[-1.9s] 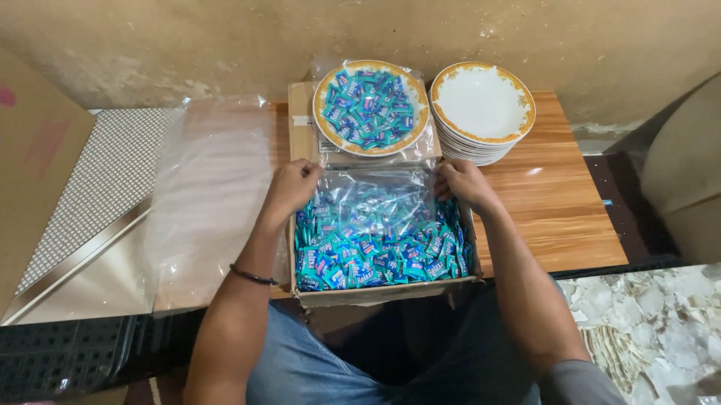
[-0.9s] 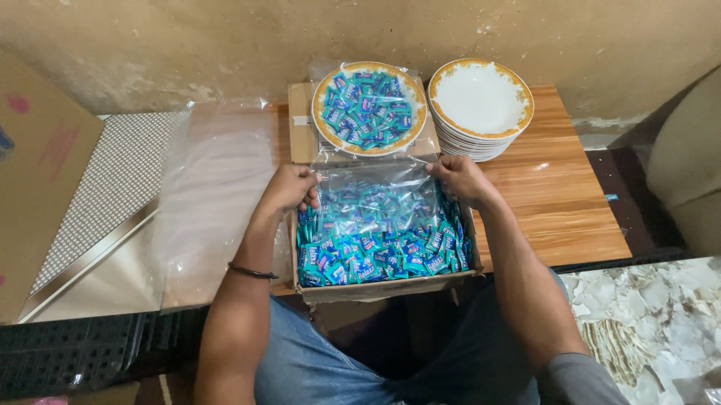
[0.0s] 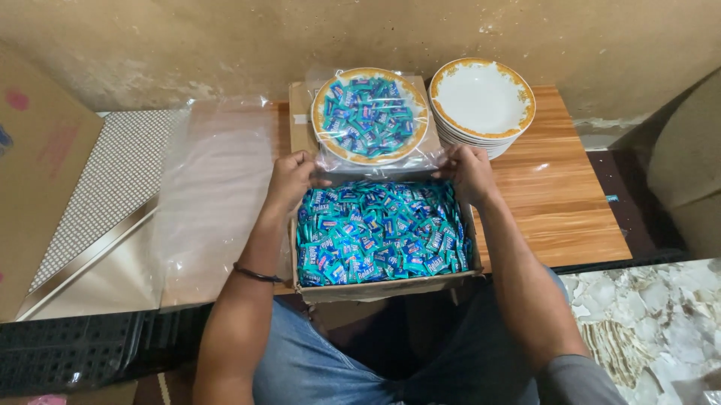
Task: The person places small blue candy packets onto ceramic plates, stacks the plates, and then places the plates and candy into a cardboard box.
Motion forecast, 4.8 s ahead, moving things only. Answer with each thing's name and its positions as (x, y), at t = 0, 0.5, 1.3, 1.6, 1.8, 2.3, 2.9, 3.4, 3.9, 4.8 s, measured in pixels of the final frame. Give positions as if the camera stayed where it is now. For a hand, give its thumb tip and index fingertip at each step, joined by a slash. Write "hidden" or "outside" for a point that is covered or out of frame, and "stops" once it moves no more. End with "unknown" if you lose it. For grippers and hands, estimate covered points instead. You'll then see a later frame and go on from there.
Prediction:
gold-rimmed plate filled with blue candy: (370, 116) (370, 123) (374, 138) (378, 139) (376, 149) (381, 153) (382, 153) (387, 162) (383, 169) (382, 161)
clear plastic bag: (373, 127) (373, 133) (375, 145) (379, 146) (376, 154) (381, 157) (381, 156) (379, 166) (377, 173) (381, 165)
left hand: (315, 166)/(315, 170) (318, 167)/(313, 161) (321, 161)/(311, 156) (331, 159)/(319, 154) (326, 167)/(304, 151) (333, 167)/(310, 147) (319, 158)/(297, 148) (314, 152)/(302, 152) (294, 137)/(311, 153) (327, 157)/(316, 138)
right hand: (451, 148)/(446, 153) (443, 148)/(433, 159) (429, 135)/(427, 151) (424, 153)/(423, 160) (420, 169)/(420, 175) (429, 169)/(427, 160) (435, 167)/(429, 152) (442, 171)/(438, 148) (442, 168)/(444, 159) (439, 181)/(437, 165)

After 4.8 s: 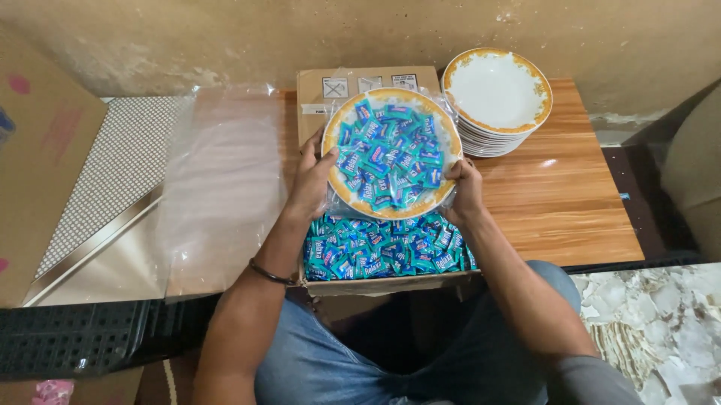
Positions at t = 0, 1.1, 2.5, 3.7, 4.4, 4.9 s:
gold-rimmed plate filled with blue candy: (391, 153) (378, 137) (376, 149) (381, 145) (404, 134) (416, 128)
clear plastic bag: (390, 156) (377, 135) (373, 147) (381, 142) (400, 133) (411, 128)
left hand: (335, 147)/(323, 127) (314, 143)/(307, 132) (318, 150)/(299, 121) (323, 147)/(304, 123) (344, 149)/(322, 131) (333, 154)/(321, 131)
right hand: (450, 175)/(448, 158) (443, 147)/(434, 165) (457, 146)/(454, 146) (472, 135)/(434, 139) (466, 153)/(471, 130) (474, 148)/(479, 129)

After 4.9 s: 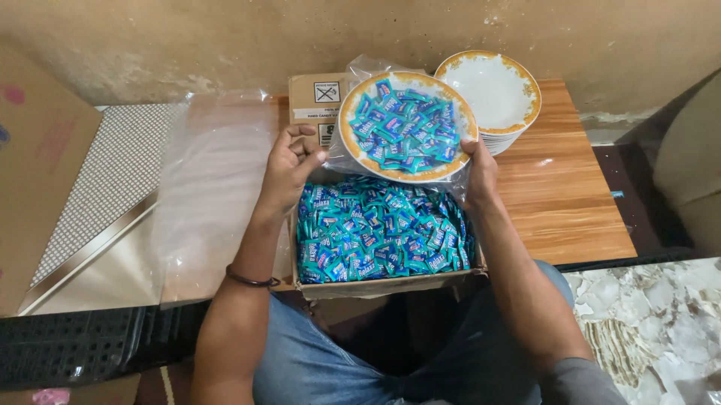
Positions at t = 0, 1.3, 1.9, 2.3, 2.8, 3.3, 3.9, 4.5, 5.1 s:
gold-rimmed plate filled with blue candy: (408, 126) (384, 160) (384, 164) (390, 158) (377, 156) (378, 150) (393, 170) (388, 179) (445, 189)
clear plastic bag: (403, 126) (384, 164) (384, 164) (387, 158) (374, 156) (376, 150) (393, 170) (388, 176) (445, 186)
left hand: (324, 153)/(312, 130) (328, 152)/(318, 138) (314, 147)/(322, 147) (318, 146)/(326, 144) (301, 149)/(316, 147) (321, 152)/(320, 136) (343, 181)/(332, 153) (365, 186)/(350, 160) (267, 179)/(255, 161)
right hand: (466, 145)/(471, 126) (448, 167)/(444, 135) (444, 170)/(439, 138) (453, 144)/(446, 136) (440, 138)/(435, 127) (436, 139)/(436, 119) (443, 168)/(448, 138) (417, 167)/(423, 143) (469, 175)/(482, 152)

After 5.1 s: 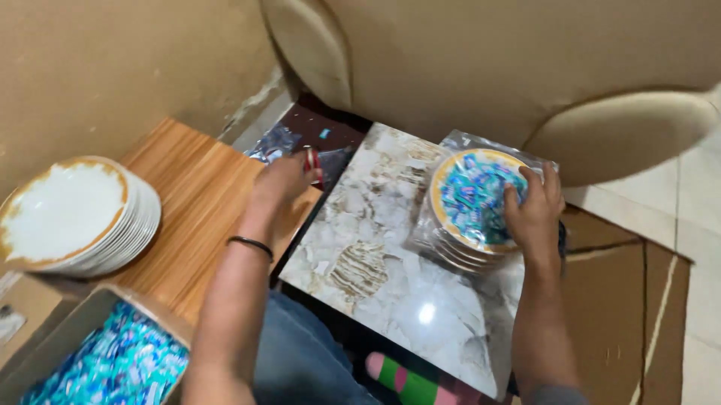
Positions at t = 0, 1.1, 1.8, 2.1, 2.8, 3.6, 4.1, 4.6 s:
empty white gold-rimmed plate: (62, 213) (378, 153) (382, 163) (392, 150) (365, 161) (409, 147) stops
clear plastic bag: (277, 183) (277, 183) (277, 183) (277, 183) (277, 183) (277, 183) (247, 196) (241, 197)
left hand: (318, 176)/(307, 159) (366, 161)/(339, 134) (346, 160)/(340, 147) (355, 149)/(348, 131) (312, 161)/(318, 137) (307, 168)/(311, 145) (229, 239)/(223, 225) (197, 198)/(195, 203)
right hand: (507, 190)/(521, 169) (414, 146)/(435, 130) (414, 143)/(428, 141) (425, 124)/(434, 123) (413, 142)/(412, 130) (450, 138)/(458, 114) (292, 218)/(287, 206) (282, 180)/(277, 175)

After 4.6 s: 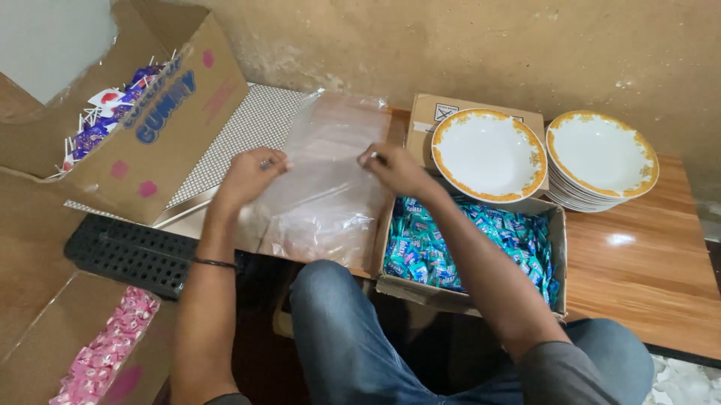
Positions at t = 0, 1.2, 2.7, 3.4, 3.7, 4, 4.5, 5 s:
clear plastic bag: (324, 174) (549, 134) (608, 136) (676, 102) (506, 96) (528, 90) (534, 97) (541, 83)
left hand: (287, 168)/(281, 172) (427, 121)/(431, 89) (491, 138)/(497, 132) (492, 74)/(493, 86) (437, 89)/(419, 97) (461, 98)/(434, 69) (456, 86)/(451, 70) (501, 111)/(463, 45)
right hand: (367, 164)/(362, 160) (582, 175)/(570, 180) (593, 125)/(586, 115) (652, 159)/(685, 78) (537, 106)/(567, 91) (557, 98)/(567, 82) (545, 121)/(548, 101) (547, 106)/(543, 109)

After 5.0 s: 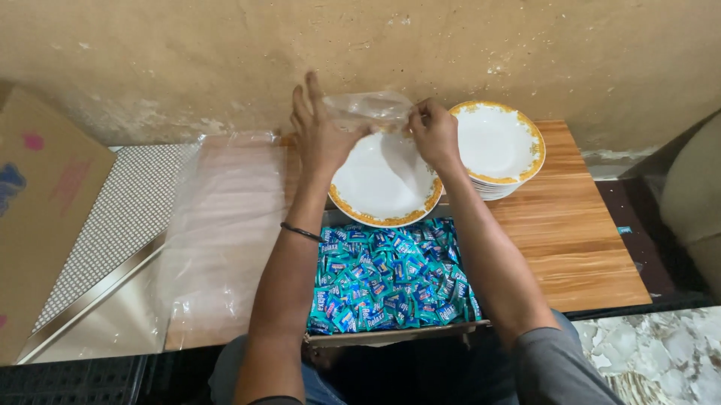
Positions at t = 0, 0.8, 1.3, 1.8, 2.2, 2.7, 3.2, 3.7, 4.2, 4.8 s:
clear plastic bag: (370, 114) (363, 102) (374, 106) (376, 116) (373, 124) (373, 139) (380, 159) stops
left hand: (375, 128)/(310, 73) (323, 112)/(317, 104) (331, 120)/(324, 110) (326, 141)/(327, 137) (325, 151)/(330, 143) (323, 155)/(326, 156) (323, 173)/(324, 165) (327, 180)/(322, 167) (320, 175)/(313, 155) (318, 177)/(314, 154)
right hand: (414, 115)/(412, 118) (406, 112)/(405, 103) (421, 120)/(419, 111) (429, 133)/(424, 127) (431, 141)/(423, 137) (432, 153)/(430, 150) (432, 178)/(434, 157) (438, 177)/(451, 157) (436, 185)/(437, 177) (433, 181)/(441, 159)

